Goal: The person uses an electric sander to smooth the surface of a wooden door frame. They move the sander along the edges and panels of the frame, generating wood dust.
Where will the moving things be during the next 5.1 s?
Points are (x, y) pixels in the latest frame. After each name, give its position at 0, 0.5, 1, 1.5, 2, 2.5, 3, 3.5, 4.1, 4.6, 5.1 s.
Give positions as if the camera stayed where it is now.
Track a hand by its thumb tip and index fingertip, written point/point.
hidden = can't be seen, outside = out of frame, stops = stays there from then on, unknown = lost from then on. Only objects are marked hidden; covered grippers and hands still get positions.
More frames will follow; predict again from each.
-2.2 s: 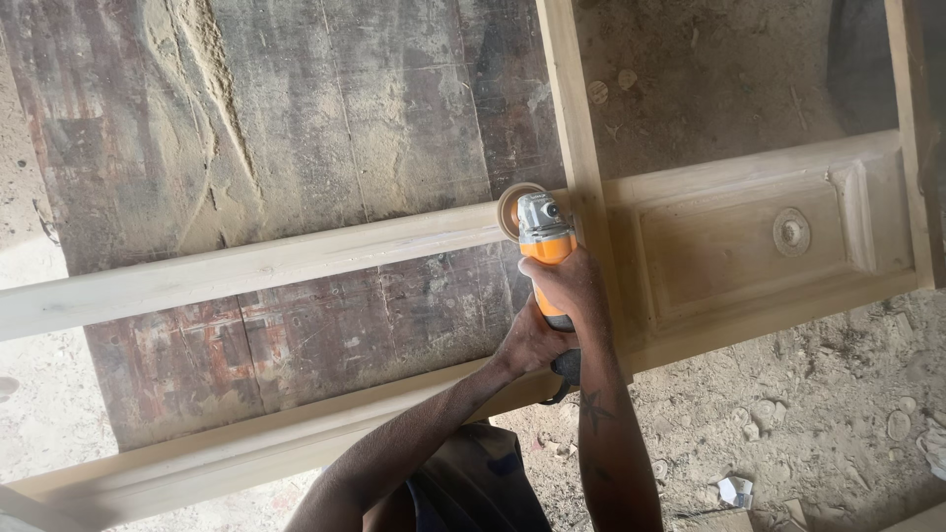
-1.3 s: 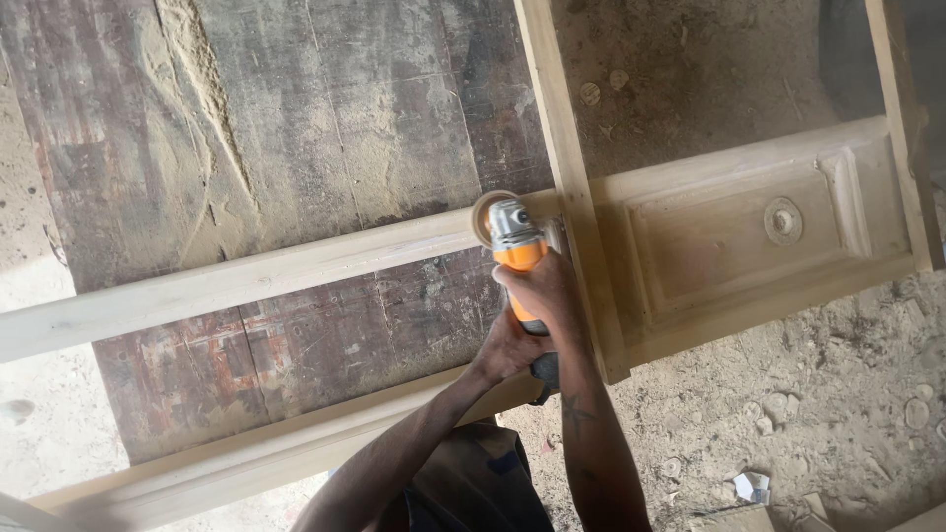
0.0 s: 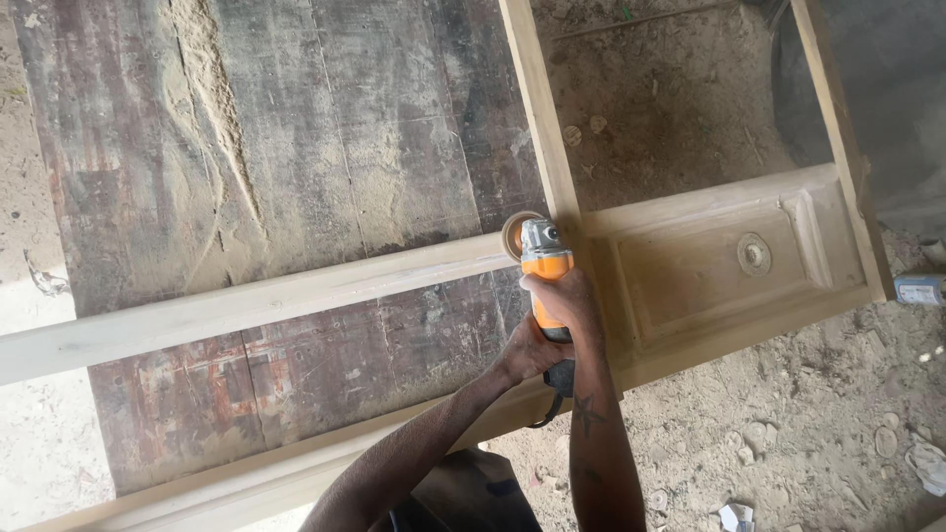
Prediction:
orange electric angle sander: (548, 276) (542, 275) (446, 369) (644, 439) (678, 412) (675, 409) (664, 414) (694, 401) (724, 382) (749, 368) (781, 356)
left hand: (585, 352)/(575, 312) (576, 354)/(565, 312) (498, 456)/(483, 416) (668, 529)/(654, 469) (725, 486)/(704, 434) (723, 484)/(697, 429) (684, 450)/(689, 430) (744, 469)/(719, 425) (755, 438)/(738, 402) (787, 429)/(763, 390) (831, 417)/(800, 380)
right hand: (524, 282)/(537, 279) (518, 285)/(531, 279) (428, 393)/(449, 365) (627, 448)/(639, 424) (670, 428)/(677, 407) (667, 424)/(671, 402) (655, 431)/(664, 410) (683, 416)/(690, 395) (721, 395)/(726, 380) (748, 378)/(752, 365) (776, 367)/(776, 356)

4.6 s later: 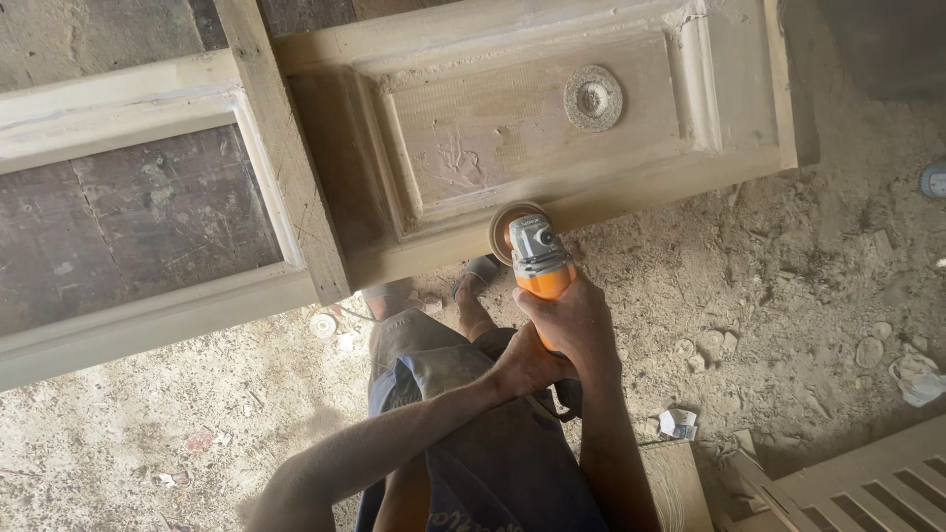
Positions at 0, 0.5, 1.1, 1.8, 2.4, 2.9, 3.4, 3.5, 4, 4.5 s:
orange electric angle sander: (545, 284) (592, 271) (640, 251) (693, 232) (751, 219) (763, 220) (741, 219) (727, 226) (605, 252) (504, 201)
left hand: (576, 362)/(579, 315) (632, 353)/(626, 305) (681, 340)/(670, 296) (740, 314)/(726, 278) (800, 296)/(778, 252) (812, 297)/(790, 250) (786, 303)/(759, 248) (775, 305)/(751, 251) (658, 334)/(641, 282) (576, 292)/(546, 232)
right hand: (518, 293)/(546, 279) (567, 283)/(588, 270) (619, 260)/(635, 249) (675, 239)/(688, 230) (731, 226)/(738, 215) (741, 226)/(749, 218) (722, 232)/(733, 220) (709, 232)/(719, 219) (584, 267)/(599, 248) (476, 223)/(495, 202)

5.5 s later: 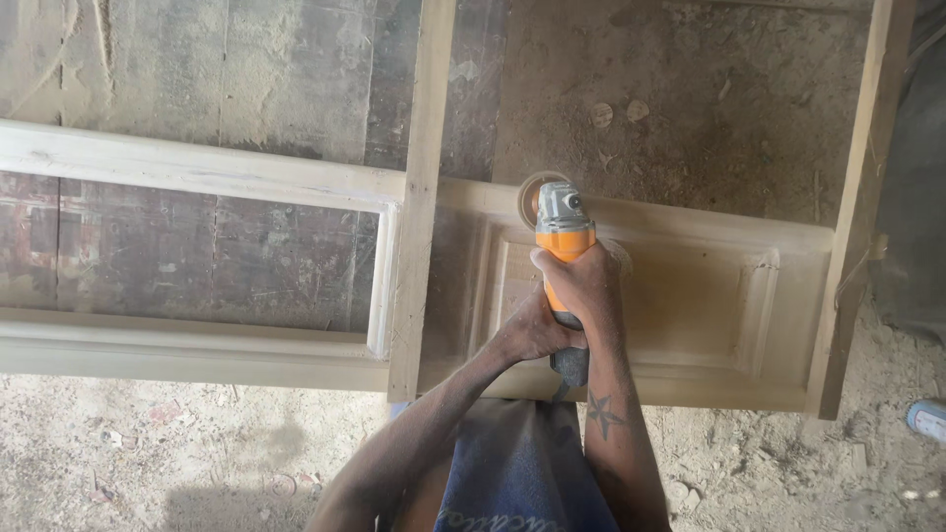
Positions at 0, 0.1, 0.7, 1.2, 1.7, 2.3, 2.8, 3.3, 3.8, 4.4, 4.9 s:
orange electric angle sander: (565, 251) (551, 249) (487, 245) (524, 248) (629, 269) (694, 285) (742, 291) (783, 303) (794, 309) (712, 331) (628, 353)
left hand: (595, 345)/(581, 284) (583, 343)/(566, 280) (518, 340)/(508, 280) (556, 343)/(542, 281) (658, 361)/(646, 306) (721, 374)/(701, 319) (765, 380)/(746, 326) (803, 390)/(788, 340) (808, 400)/(790, 344) (575, 301)/(547, 256) (438, 398)/(434, 380)
right hand: (536, 256)/(557, 249) (523, 252)/(545, 245) (457, 248)/(486, 240) (497, 253)/(518, 246) (605, 270)/(622, 265) (675, 286)/(687, 280) (724, 291)/(732, 287) (763, 301)/(770, 302) (777, 311)/(783, 306) (692, 331)/(690, 319) (605, 361)/(615, 355)

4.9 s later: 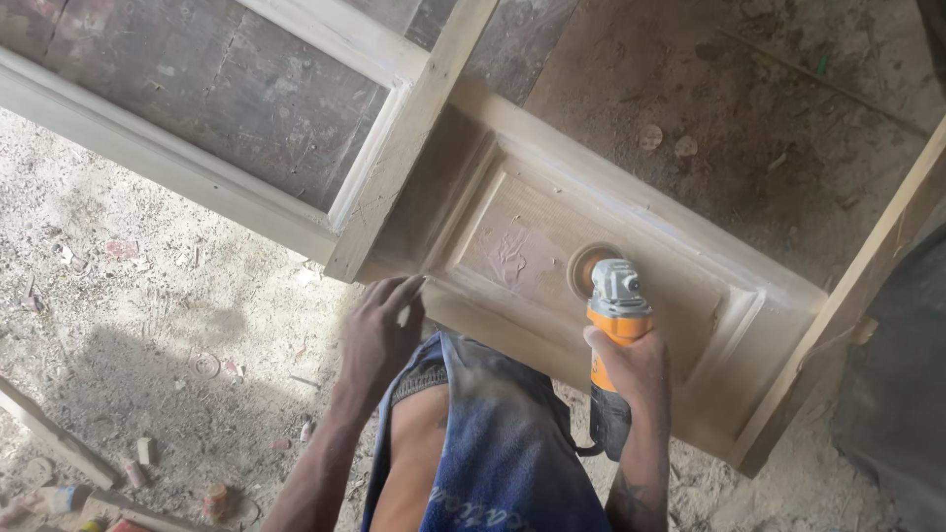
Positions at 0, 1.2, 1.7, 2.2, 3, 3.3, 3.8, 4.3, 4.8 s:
orange electric angle sander: (616, 334) (540, 314) (557, 328) (556, 324) (551, 317) (568, 321) (542, 314) (536, 313) (536, 306)
left hand: (419, 301)/(421, 283) (543, 318)/(523, 341) (561, 329)/(530, 353) (560, 326)/(528, 350) (560, 318)/(526, 343) (574, 323)/(536, 347) (549, 315)/(518, 343) (544, 314)/(513, 341) (543, 304)/(527, 329)
right hand: (591, 332)/(602, 334) (514, 321)/(544, 321) (529, 326)/(556, 328) (529, 329)/(555, 327) (526, 313)/(550, 320) (542, 319)/(563, 329) (516, 315)/(541, 321) (527, 325)/(542, 312) (516, 302)/(540, 310)

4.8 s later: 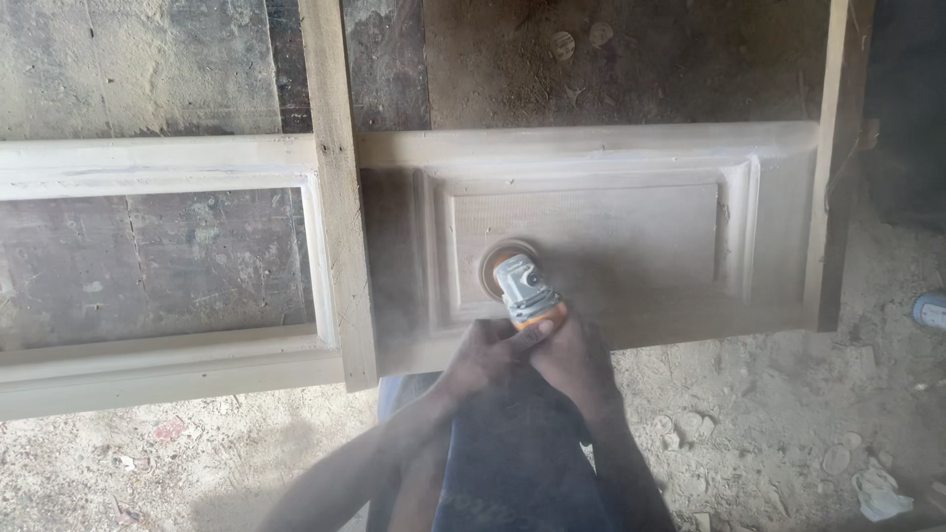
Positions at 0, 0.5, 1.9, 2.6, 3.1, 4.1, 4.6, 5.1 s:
orange electric angle sander: (540, 318) (529, 313) (572, 307) (564, 307) (554, 307) (527, 322) (507, 305) (537, 280)
left hand: (547, 322)/(543, 341) (534, 320)/(525, 342) (578, 313)/(561, 340) (568, 312)/(554, 335) (559, 311)/(543, 333) (533, 334)/(520, 355) (509, 310)/(504, 329) (540, 285)/(527, 300)
right hand: (520, 325)/(544, 313) (511, 321)/(526, 313) (547, 320)/(564, 315) (534, 324)/(553, 314) (528, 324)/(544, 314) (508, 339)/(530, 327) (485, 330)/(502, 312) (513, 297)/(530, 284)

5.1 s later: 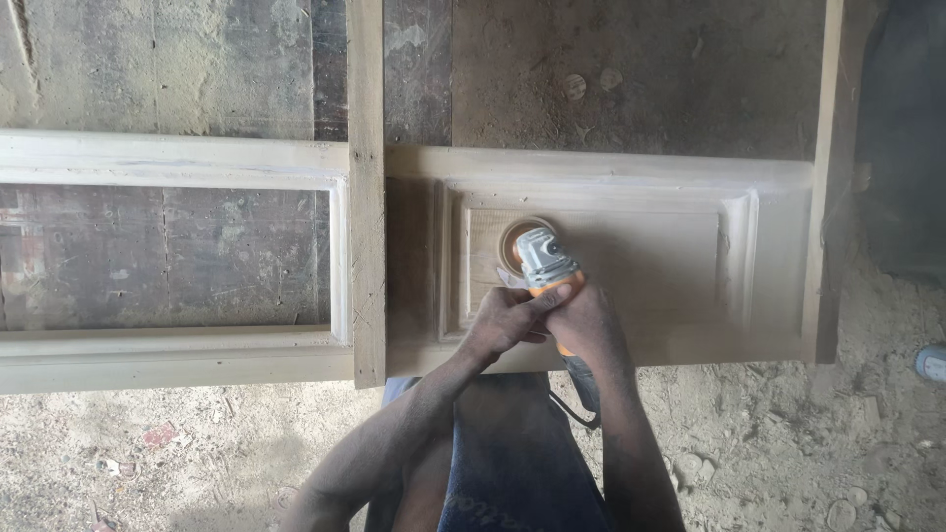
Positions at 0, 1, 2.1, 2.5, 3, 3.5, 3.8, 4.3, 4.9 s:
orange electric angle sander: (557, 288) (530, 263) (549, 274) (599, 277) (671, 289) (555, 260) (585, 264) (657, 269) (691, 272)
left hand: (562, 291)/(546, 309) (529, 263)/(520, 285) (552, 275)/(540, 298) (606, 279)/(582, 301) (685, 287)/(649, 310) (561, 260)/(543, 284) (593, 261)/(571, 283) (670, 267)/(638, 291) (705, 268)/(663, 294)
right hand: (535, 301)/(551, 292) (509, 280)/(524, 274) (527, 292)/(544, 286) (577, 290)/(596, 282) (653, 294)/(660, 294) (544, 275)/(554, 273) (570, 272)/(585, 270) (638, 275)/(652, 277) (675, 276)/(678, 283)

